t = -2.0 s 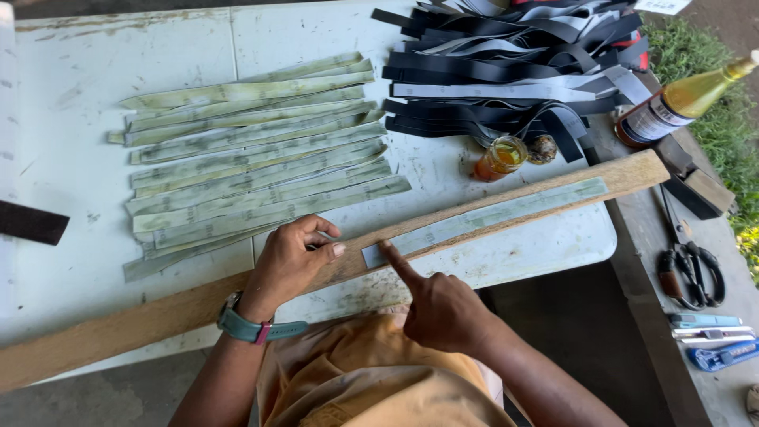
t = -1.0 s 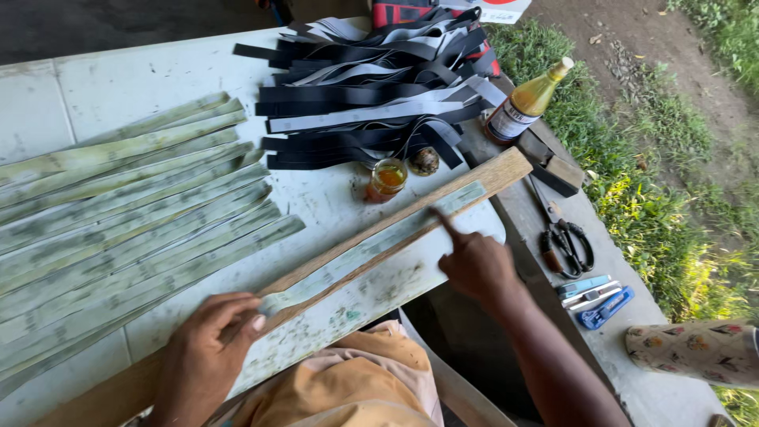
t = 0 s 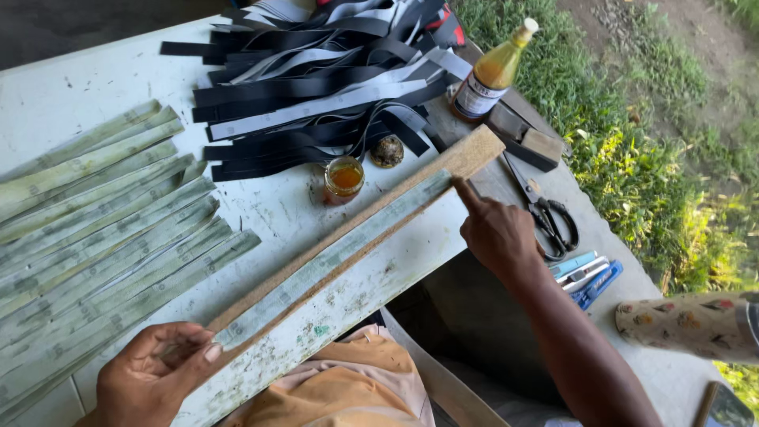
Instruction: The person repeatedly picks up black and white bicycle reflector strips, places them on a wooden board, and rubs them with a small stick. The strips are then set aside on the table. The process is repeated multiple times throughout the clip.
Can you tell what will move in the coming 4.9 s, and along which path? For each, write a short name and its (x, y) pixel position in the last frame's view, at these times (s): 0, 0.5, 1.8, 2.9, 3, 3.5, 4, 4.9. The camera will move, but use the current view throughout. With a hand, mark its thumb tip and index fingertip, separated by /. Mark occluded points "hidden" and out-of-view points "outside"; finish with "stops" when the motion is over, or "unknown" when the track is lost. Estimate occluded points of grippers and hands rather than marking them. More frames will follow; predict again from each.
pale green glue-coated strip: (336, 255) (337, 256) (342, 250) (335, 251) (333, 251) (341, 252) (327, 260) (303, 274)
left hand: (208, 357)/(201, 339) (222, 362)/(204, 334) (199, 341)/(191, 330) (185, 333)/(186, 314) (186, 332)/(186, 315) (188, 325)/(192, 312) (186, 328)/(192, 317) (177, 345)/(174, 334)
right hand: (471, 227)/(458, 183) (418, 270)/(415, 201) (368, 194)/(360, 175) (305, 384)/(298, 281) (306, 376)/(300, 274) (303, 354)/(257, 310) (291, 371)/(243, 327) (365, 184)/(359, 171)

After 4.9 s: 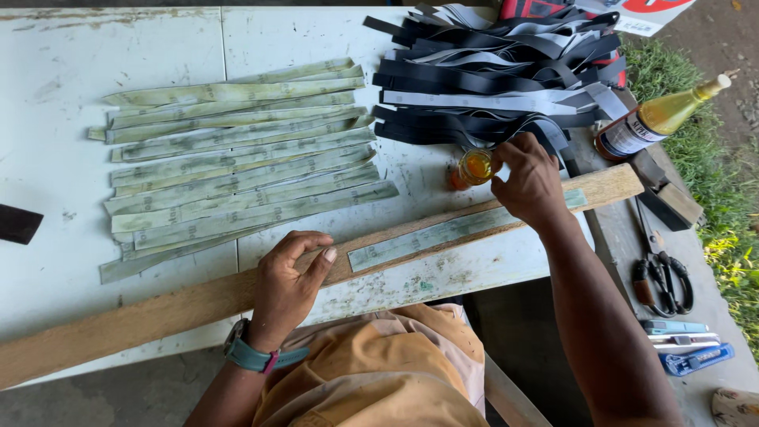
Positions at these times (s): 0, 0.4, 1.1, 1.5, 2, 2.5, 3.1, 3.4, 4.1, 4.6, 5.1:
pale green glue-coated strip: (464, 225) (464, 225) (488, 216) (469, 222) (473, 230) (449, 234) (459, 233) (517, 220) (241, 116) (232, 142) (248, 139)
left hand: (332, 251)/(329, 243) (330, 247)/(329, 239) (358, 258)/(354, 242) (394, 260)/(375, 215) (353, 260)/(355, 252) (331, 263)/(325, 238) (335, 262)/(327, 238) (380, 263)/(368, 235) (100, 118)/(99, 108) (83, 149)/(80, 140) (80, 146)/(63, 125)
right hand: (498, 180)/(498, 167) (420, 274)/(378, 245) (450, 316)/(423, 264) (505, 334)/(468, 250) (446, 301)/(437, 234) (550, 253)/(547, 202) (489, 275)/(487, 224) (429, 271)/(418, 196) (370, 125)/(359, 85) (357, 119)/(350, 86) (411, 97)/(397, 61)

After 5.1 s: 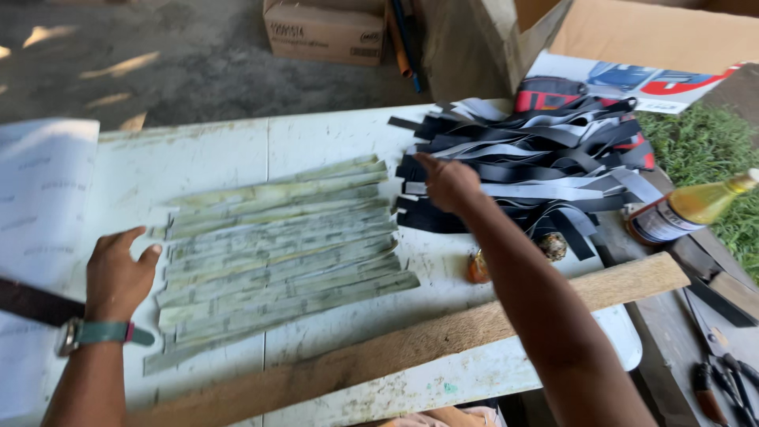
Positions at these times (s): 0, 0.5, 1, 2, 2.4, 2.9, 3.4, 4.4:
black and white reflector strip: hidden (455, 134) (593, 143) (528, 307) (532, 307) (518, 315) (518, 329) (501, 322)
left hand: (155, 246)/(144, 230) (201, 221)/(185, 203) (492, 205)/(469, 125) (418, 346)/(418, 338) (426, 352)/(430, 343) (423, 349)/(422, 326) (416, 367)/(411, 346) (380, 349)/(377, 329)
right hand: (436, 182)/(421, 150) (463, 136)/(456, 92) (625, 86)/outside (652, 267)/(680, 240) (660, 260)/(716, 225) (538, 264)/(505, 252) (566, 281)/(521, 267) (653, 355)/(652, 282)

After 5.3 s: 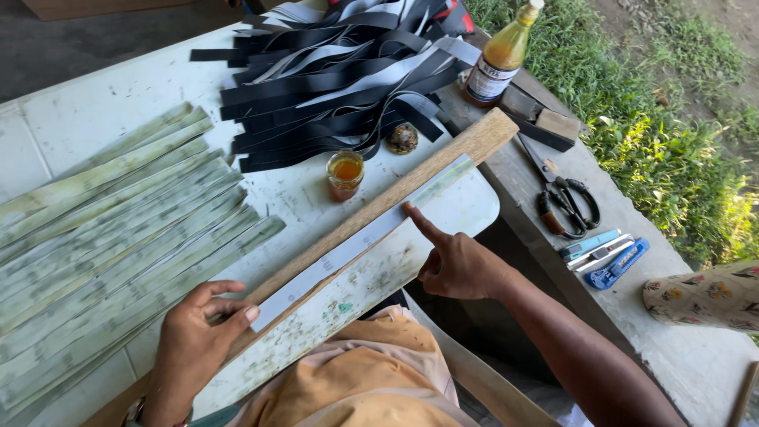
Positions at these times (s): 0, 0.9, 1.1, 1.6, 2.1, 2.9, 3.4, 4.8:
left hand: (255, 311)/(242, 288) (257, 310)/(249, 288) (257, 311)/(247, 291) (255, 313)/(247, 293) (259, 307)/(251, 288) (260, 305)/(253, 287) (248, 316)/(241, 300) (265, 337)/(255, 319)
right hand: (434, 276)/(411, 199) (369, 196)/(357, 173) (362, 190)/(353, 172) (361, 257)/(345, 189) (312, 374)/(307, 277) (352, 332)/(314, 280) (354, 314)/(317, 269) (371, 174)/(341, 172)

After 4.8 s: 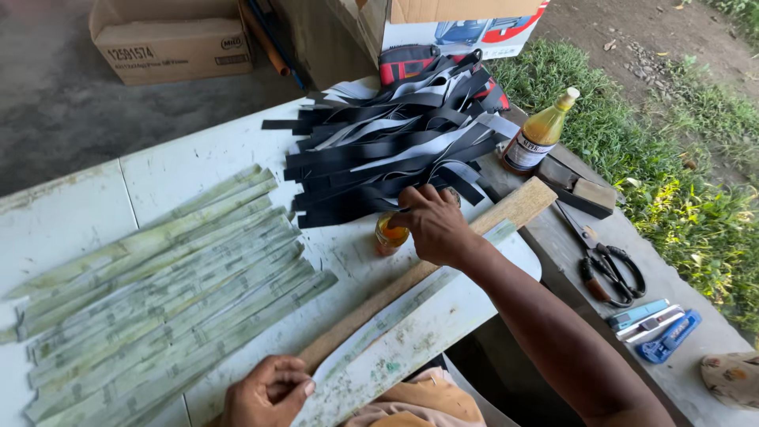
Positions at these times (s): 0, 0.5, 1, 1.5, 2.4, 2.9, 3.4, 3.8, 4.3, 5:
left hand: (307, 386)/(298, 367) (314, 380)/(302, 355) (298, 377)/(283, 356) (296, 382)/(278, 358) (301, 362)/(284, 343) (302, 363)/(286, 346) (300, 361)/(285, 345) (300, 358)/(284, 344) (300, 352)/(287, 341) (296, 350)/(285, 341)
right hand: (417, 231)/(389, 229) (425, 233)/(397, 233) (527, 263)/(504, 189) (504, 290)/(485, 228) (436, 354)/(411, 278) (421, 352)/(397, 295) (410, 238)/(400, 225) (410, 247)/(405, 222) (374, 420)/(364, 316) (377, 398)/(341, 333)

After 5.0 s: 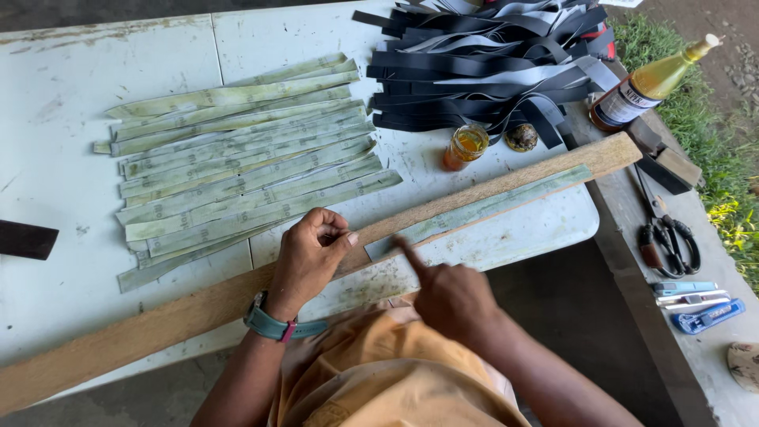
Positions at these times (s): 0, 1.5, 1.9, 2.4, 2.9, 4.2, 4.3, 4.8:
black and white reflector strip: (477, 211) (476, 206) (474, 209) (474, 209) (474, 209) (466, 209) (465, 214) (460, 223)
left hand: (353, 234)/(343, 225) (346, 229)/(343, 215) (345, 230)/(344, 221) (345, 231)/(342, 219) (343, 227)/(340, 218) (362, 259)/(352, 242) (356, 255)/(344, 237) (350, 265)/(341, 244)
right hand: (416, 296)/(394, 232) (409, 304)/(381, 235) (410, 297)/(377, 263) (469, 167)/(467, 144) (421, 268)/(394, 215) (458, 287)/(445, 250) (490, 272)/(484, 241) (553, 226)/(540, 186)

